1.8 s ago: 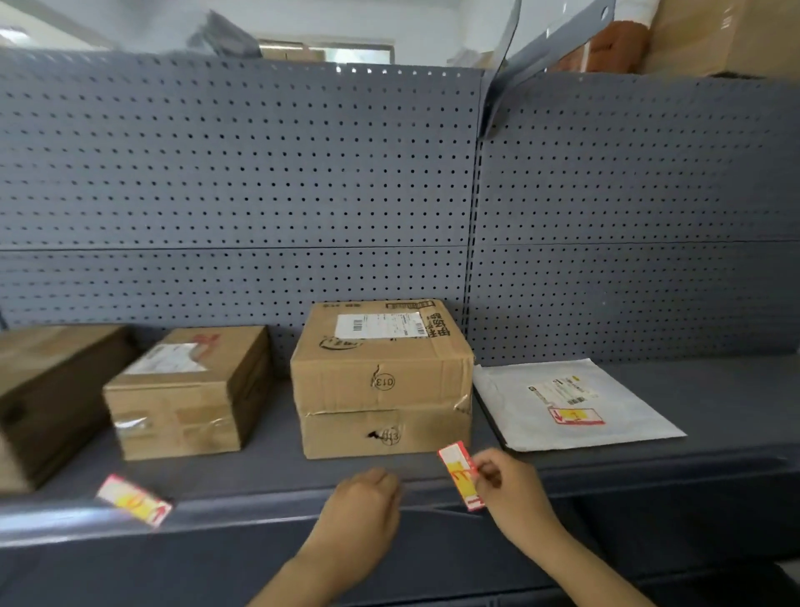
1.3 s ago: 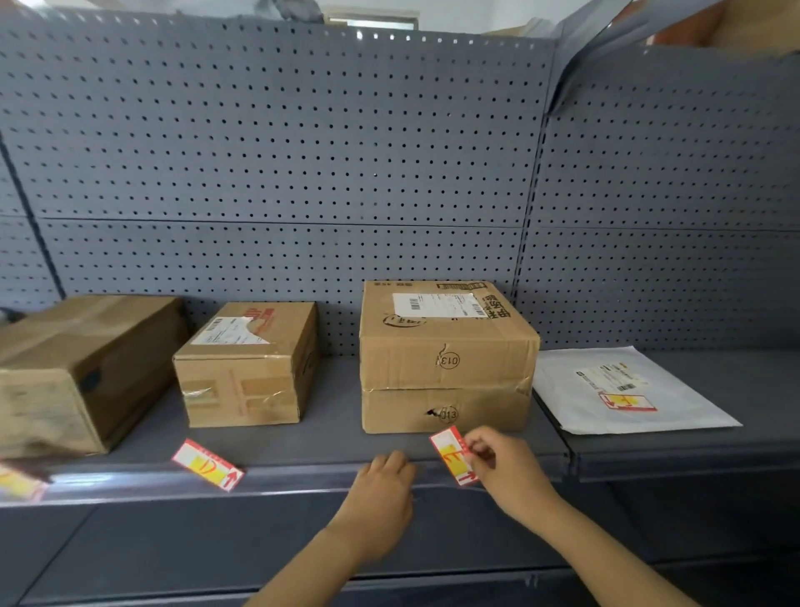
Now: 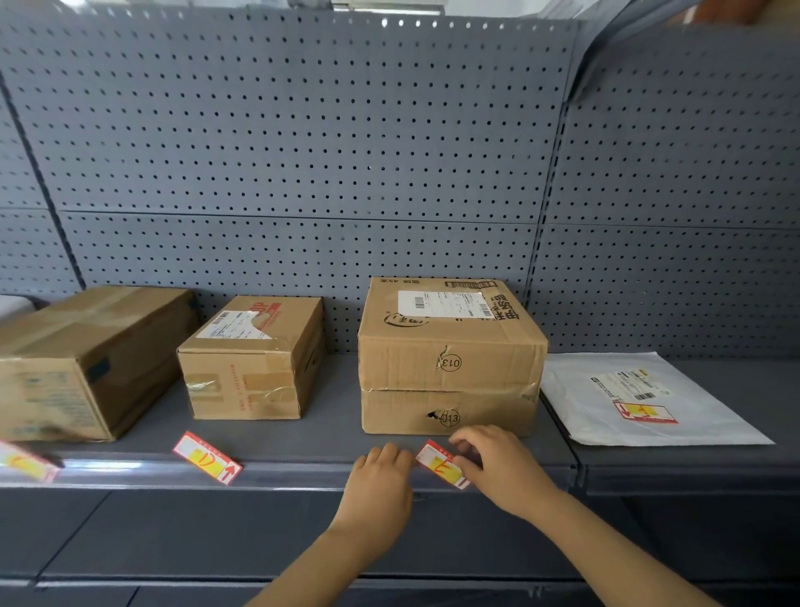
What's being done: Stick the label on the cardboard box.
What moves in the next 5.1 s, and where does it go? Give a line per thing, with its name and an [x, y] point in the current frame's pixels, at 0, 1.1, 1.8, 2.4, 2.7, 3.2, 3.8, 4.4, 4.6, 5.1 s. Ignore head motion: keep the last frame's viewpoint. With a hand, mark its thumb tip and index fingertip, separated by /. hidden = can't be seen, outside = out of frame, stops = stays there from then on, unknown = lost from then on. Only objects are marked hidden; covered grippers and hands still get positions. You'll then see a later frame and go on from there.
red and yellow label marked F: [645, 412] [645, 412] [639, 396] [667, 389] [675, 392] [686, 424] [688, 469] [673, 472] [669, 485] [678, 483]
left hand: [404, 468]/[416, 446] [625, 402]/[633, 392] [638, 376]/[643, 374] [645, 378]/[652, 376] [652, 394]/[659, 390] [649, 429]/[650, 428] [636, 487]/[641, 466] [638, 504]/[643, 479] [634, 504]/[632, 481] [640, 494]/[644, 464]
right hand: [452, 456]/[448, 441] [670, 420]/[658, 413] [656, 394]/[645, 396] [672, 395]/[675, 391] [680, 396]/[687, 382] [696, 426]/[694, 420] [702, 468]/[695, 463] [685, 462]/[672, 458] [684, 478]/[665, 471] [694, 488]/[677, 471]

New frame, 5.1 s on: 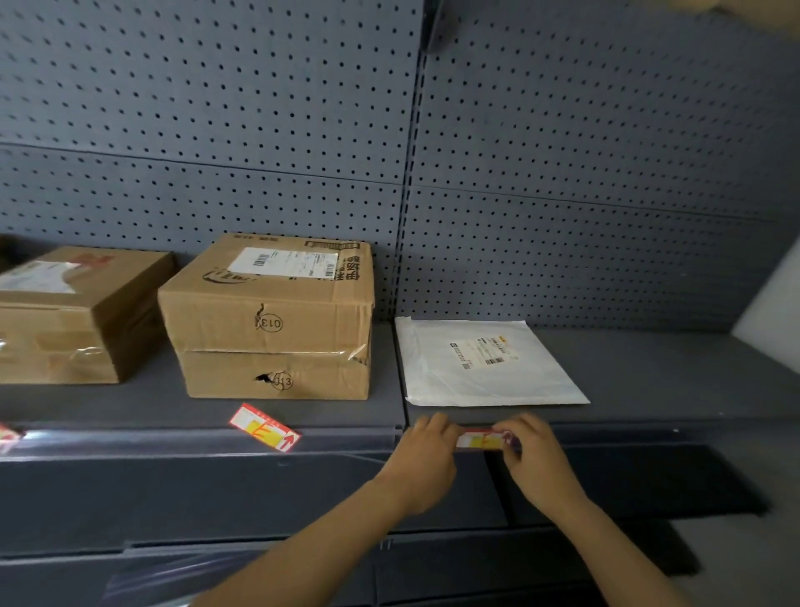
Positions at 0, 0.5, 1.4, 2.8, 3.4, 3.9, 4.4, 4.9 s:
red and yellow label marked E: [265, 427] [265, 427] [265, 427] [256, 438] [262, 442] [273, 443] stops
red and yellow label marked F: [482, 439] [491, 439] [502, 439] stops
left hand: [448, 450]/[460, 423] [460, 456]/[478, 417] [473, 455]/[490, 418] [223, 431]/[227, 436] [204, 465]/[244, 439] [227, 473]/[255, 437] [238, 478]/[262, 436] unknown
right hand: [503, 444]/[492, 428] [510, 454]/[498, 422] [531, 526]/[515, 450] [263, 487]/[252, 447] [272, 507]/[266, 446] [287, 470]/[284, 446] [296, 472]/[292, 441] [277, 511]/[285, 450]

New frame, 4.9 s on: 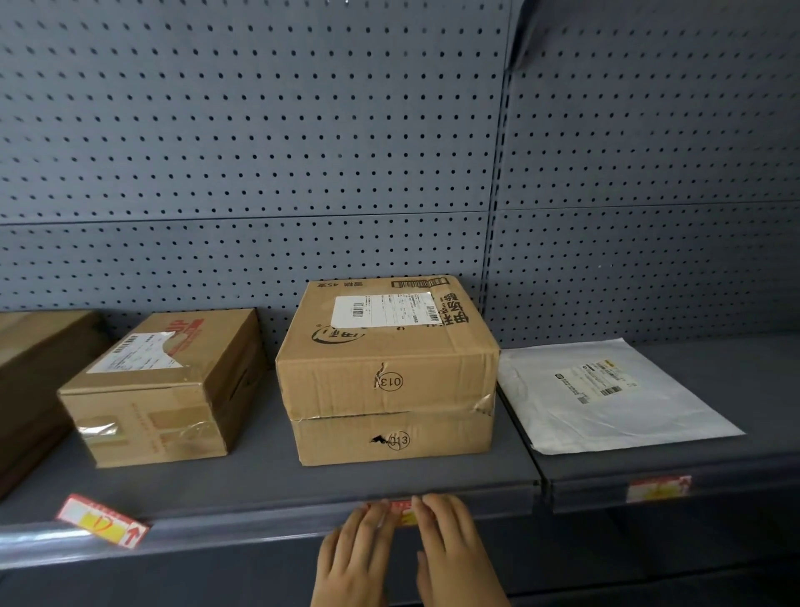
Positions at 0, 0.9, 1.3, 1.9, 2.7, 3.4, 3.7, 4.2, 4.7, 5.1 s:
red and yellow label marked E: [401, 512] [422, 511] stops
red and yellow label marked D: [102, 521] [102, 521] [102, 521] [91, 528] [112, 531] [105, 542] [119, 541] stops
right hand: [415, 593]/[411, 519] outside/[356, 544] [160, 574]/[141, 557] [119, 535]/[120, 518] [137, 541]/[124, 520] [156, 585]/[122, 556] [165, 584]/[144, 540] outside/[146, 545] outside/[139, 561] outside

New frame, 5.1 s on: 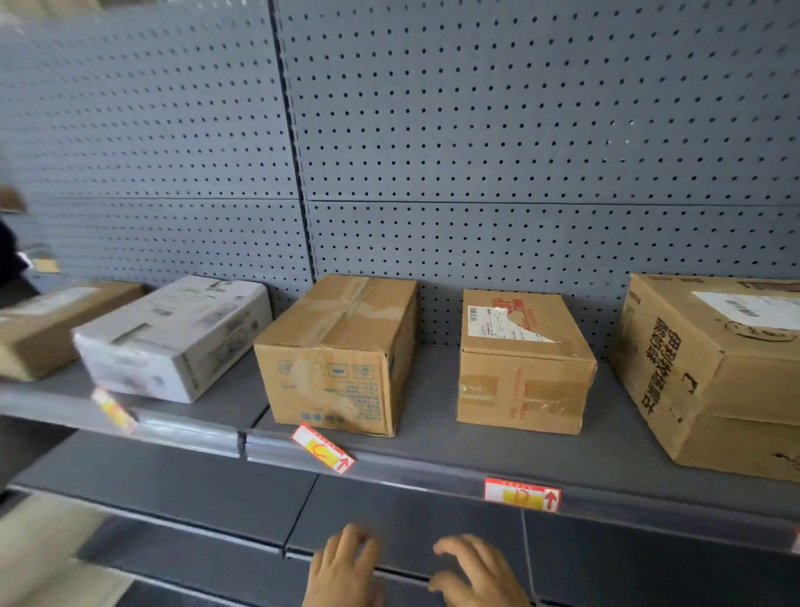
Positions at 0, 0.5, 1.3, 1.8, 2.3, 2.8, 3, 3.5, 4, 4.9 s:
red and yellow label marked C: [324, 448] [321, 447] [328, 465] [330, 464] [331, 464] [320, 461] [339, 466] stops
red and yellow label marked B: [114, 409] [114, 409] [114, 409] [114, 409] [114, 409] [114, 409] [114, 409] [114, 409] [104, 409] [124, 427]
left hand: outside/[388, 562] [295, 435]/[299, 415] [279, 470]/[301, 452] [274, 491]/[303, 452] [273, 492]/[301, 448] [256, 509]/[303, 456] [220, 501]/[256, 459] [78, 388]/[100, 374] [88, 387]/[101, 388] [65, 441]/[98, 412]
right hand: [432, 598]/[421, 582] [343, 486]/[331, 454] [354, 492]/[335, 463] [353, 497]/[349, 456] [353, 496]/[346, 452] [331, 487]/[317, 465] [262, 467]/[260, 475] [152, 436]/[137, 444] [115, 423]/[125, 416] [145, 457]/[128, 431]

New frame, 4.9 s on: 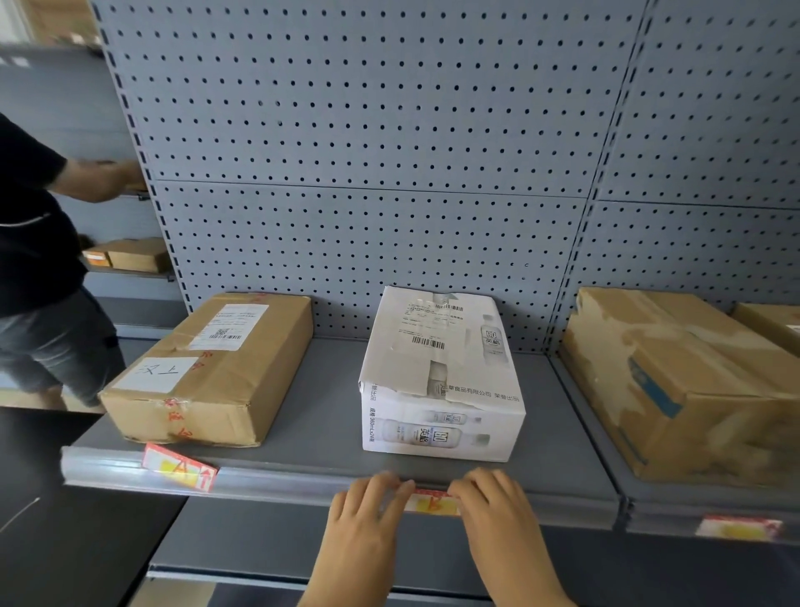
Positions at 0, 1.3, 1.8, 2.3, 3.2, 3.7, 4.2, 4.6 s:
red and yellow label marked A: [179, 467] [179, 467] [179, 467] [176, 470] [168, 479] [160, 480] [153, 478] [149, 478]
left hand: [382, 535]/[414, 489] [386, 545]/[403, 488] [334, 568]/[342, 501] [140, 473]/[152, 456] [140, 475]/[142, 476] [122, 481]/[143, 476] [101, 498]/[147, 461] [97, 500]/[152, 455]
right hand: [466, 538]/[451, 508] [429, 584]/[432, 505] [377, 549]/[358, 508] [192, 487]/[186, 466] [200, 526]/[171, 488] [195, 517]/[168, 483] [200, 509]/[178, 466] [197, 496]/[180, 463]

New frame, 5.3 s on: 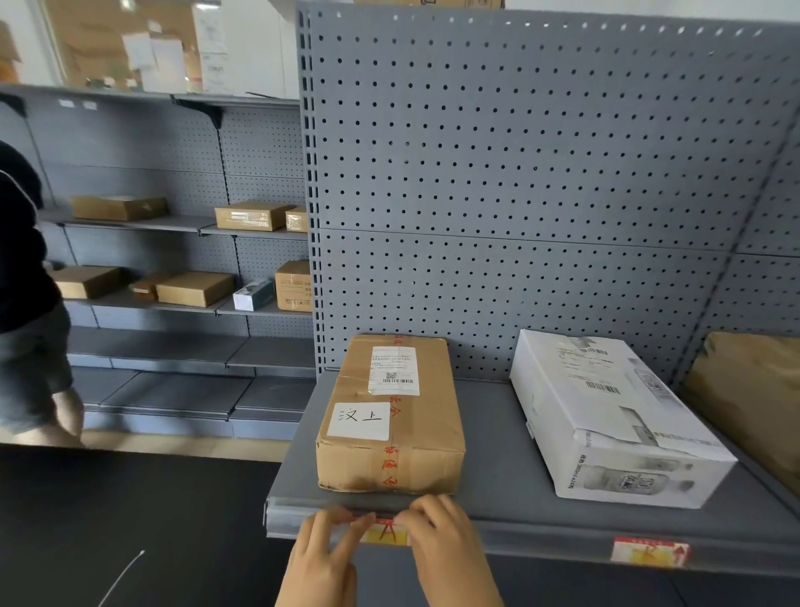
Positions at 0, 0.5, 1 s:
left hand: [329, 558]/[374, 511] [339, 556]/[374, 516] [403, 449]/[415, 428]
right hand: [411, 567]/[397, 541] [407, 558]/[397, 545] [465, 455]/[451, 444]

